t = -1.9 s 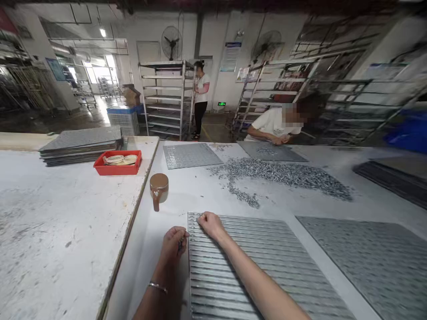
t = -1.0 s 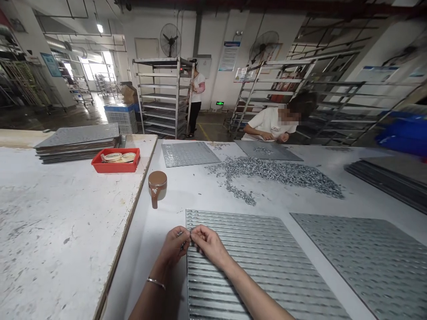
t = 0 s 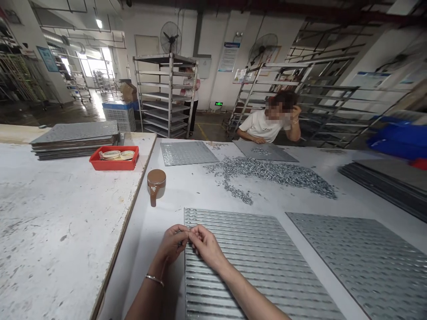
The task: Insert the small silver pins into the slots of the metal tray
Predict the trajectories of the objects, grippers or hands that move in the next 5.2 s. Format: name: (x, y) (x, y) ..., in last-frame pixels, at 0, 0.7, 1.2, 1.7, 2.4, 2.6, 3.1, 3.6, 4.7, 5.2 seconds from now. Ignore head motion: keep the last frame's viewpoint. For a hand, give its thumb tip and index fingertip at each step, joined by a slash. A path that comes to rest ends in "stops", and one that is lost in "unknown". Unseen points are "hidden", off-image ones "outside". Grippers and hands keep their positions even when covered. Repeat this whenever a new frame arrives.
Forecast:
bunch of small silver pins: (181, 243) (179, 239) (178, 237) (179, 237) (182, 242) (182, 245) (182, 243) (174, 234) (181, 240) (184, 239)
small silver pin: hidden hidden hidden hidden hidden (192, 233) (200, 241) (199, 229) hidden hidden
left hand: (191, 232)/(187, 233) (187, 227)/(184, 231) (183, 224)/(183, 228) (178, 216)/(186, 225) (189, 230)/(186, 234) (191, 231)/(187, 236) (189, 227)/(186, 233) (177, 218)/(177, 221) (192, 231)/(188, 235) (197, 245)/(190, 242)
right hand: (187, 232)/(190, 237) (199, 223)/(199, 226) (198, 217)/(197, 220) (197, 216)/(196, 220) (192, 228)/(191, 234) (189, 236)/(192, 237) (200, 244)/(201, 249) (202, 229)/(201, 235) (190, 235)/(193, 239) (195, 246)/(194, 243)

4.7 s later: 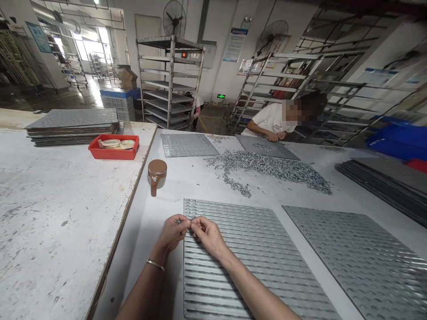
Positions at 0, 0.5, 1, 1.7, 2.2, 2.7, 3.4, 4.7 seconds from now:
bunch of small silver pins: (180, 228) (183, 228) (171, 228) (174, 229) (174, 228) (173, 228) (180, 230) (173, 226)
small silver pin: hidden (193, 228) (200, 219) (194, 219) (195, 213) (193, 212) hidden hidden
left hand: (191, 220)/(186, 224) (196, 233)/(188, 230) (181, 214)/(174, 218) (182, 215)/(176, 220) (182, 214)/(175, 220) (181, 213)/(176, 219) (180, 209)/(190, 219) (180, 212)/(177, 216)
right hand: (189, 224)/(191, 228) (194, 234)/(193, 231) (200, 220)/(201, 221) (197, 219)/(195, 223) (196, 216)/(196, 218) (196, 215)/(195, 219) (186, 227)/(182, 229) (195, 219)/(196, 225)

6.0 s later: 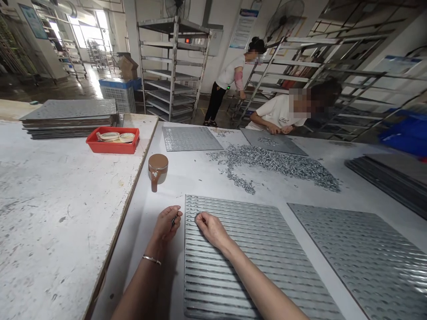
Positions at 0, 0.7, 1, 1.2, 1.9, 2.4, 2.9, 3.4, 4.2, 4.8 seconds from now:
bunch of small silver pins: (174, 221) (182, 227) (176, 223) (177, 222) (183, 231) (178, 229) (171, 222) (176, 227) stops
left hand: (180, 207)/(179, 208) (194, 219)/(190, 220) (183, 208)/(182, 213) (183, 209)/(183, 215) (188, 212)/(194, 223) (189, 218)/(186, 221) (179, 208)/(178, 209) (188, 216)/(184, 218) (185, 211)/(182, 216) (185, 211)/(183, 216)
right hand: (199, 220)/(198, 226) (194, 219)/(194, 225) (199, 224)/(199, 231) (200, 224)/(199, 228) (190, 224)/(189, 230) (189, 219)/(188, 223) (195, 229)/(194, 230) (193, 227)/(195, 228) (200, 227)/(201, 234) (200, 228)/(200, 231)

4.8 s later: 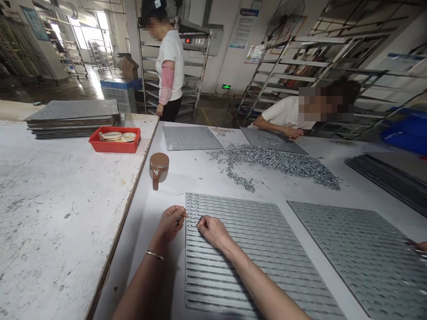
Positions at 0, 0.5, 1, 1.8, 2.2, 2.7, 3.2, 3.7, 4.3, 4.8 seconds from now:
bunch of small silver pins: (178, 222) (179, 229) (195, 268) (199, 252) (169, 232) (171, 238) (180, 247) (190, 250) (179, 242) (182, 248)
left hand: (186, 208)/(183, 213) (183, 214)/(179, 217) (204, 249)/(201, 257) (203, 234)/(202, 242) (172, 220)/(171, 217) (178, 224)/(178, 220) (189, 232)/(189, 230) (206, 249)/(199, 252) (183, 228)/(182, 228) (190, 230)/(190, 235)
right hand: (201, 225)/(200, 228) (187, 234)/(181, 232) (200, 252)/(198, 258) (212, 235)/(209, 240) (195, 230)/(193, 233) (193, 228)/(190, 232) (195, 233)/(191, 231) (205, 249)/(206, 255) (201, 230)/(201, 237) (199, 230)/(201, 231)

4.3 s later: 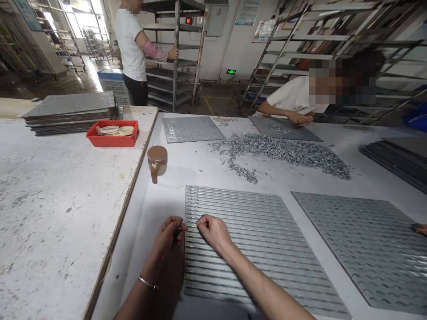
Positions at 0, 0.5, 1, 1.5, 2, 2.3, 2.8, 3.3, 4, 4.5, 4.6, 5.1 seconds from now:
small silver pin: hidden hidden hidden hidden (191, 224) (195, 229) (198, 224) (200, 225) (207, 224) (202, 226) (201, 222) (199, 220)
left hand: (181, 220)/(181, 220) (187, 223)/(188, 227) (195, 230)/(188, 232) (176, 218)/(173, 216) (188, 225)/(183, 227) (194, 228)/(188, 234) (179, 217)/(177, 227) (181, 218)/(182, 227) (178, 218)/(176, 218) (177, 218)/(179, 215) (179, 220)/(179, 214) (183, 220)/(185, 219)
right hand: (201, 222)/(200, 228) (198, 222)/(200, 223) (191, 231)/(195, 234) (193, 226)/(193, 234) (192, 229)/(193, 233) (196, 235)/(195, 239) (201, 228)/(198, 231) (203, 229)/(199, 229) (207, 228)/(206, 232) (203, 231)/(202, 235) (202, 229)/(201, 230) (200, 226)/(199, 228)

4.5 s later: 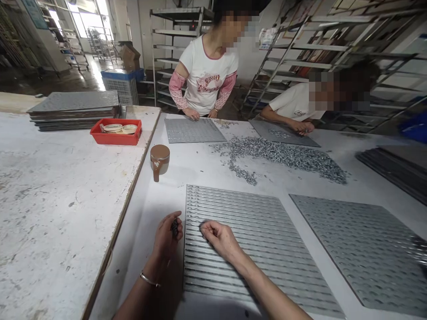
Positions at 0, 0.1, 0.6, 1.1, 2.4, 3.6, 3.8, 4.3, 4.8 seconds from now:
bunch of small silver pins: (175, 228) (176, 229) (177, 232) (177, 235) (184, 241) (190, 243) (181, 236) (179, 235) (184, 240)
left hand: (178, 215)/(180, 213) (181, 217)/(180, 212) (185, 217)/(186, 216) (185, 219)/(184, 219) (196, 227)/(192, 232) (204, 234)/(198, 241) (189, 220)/(188, 226) (185, 217)/(183, 223) (195, 230)/(191, 230)

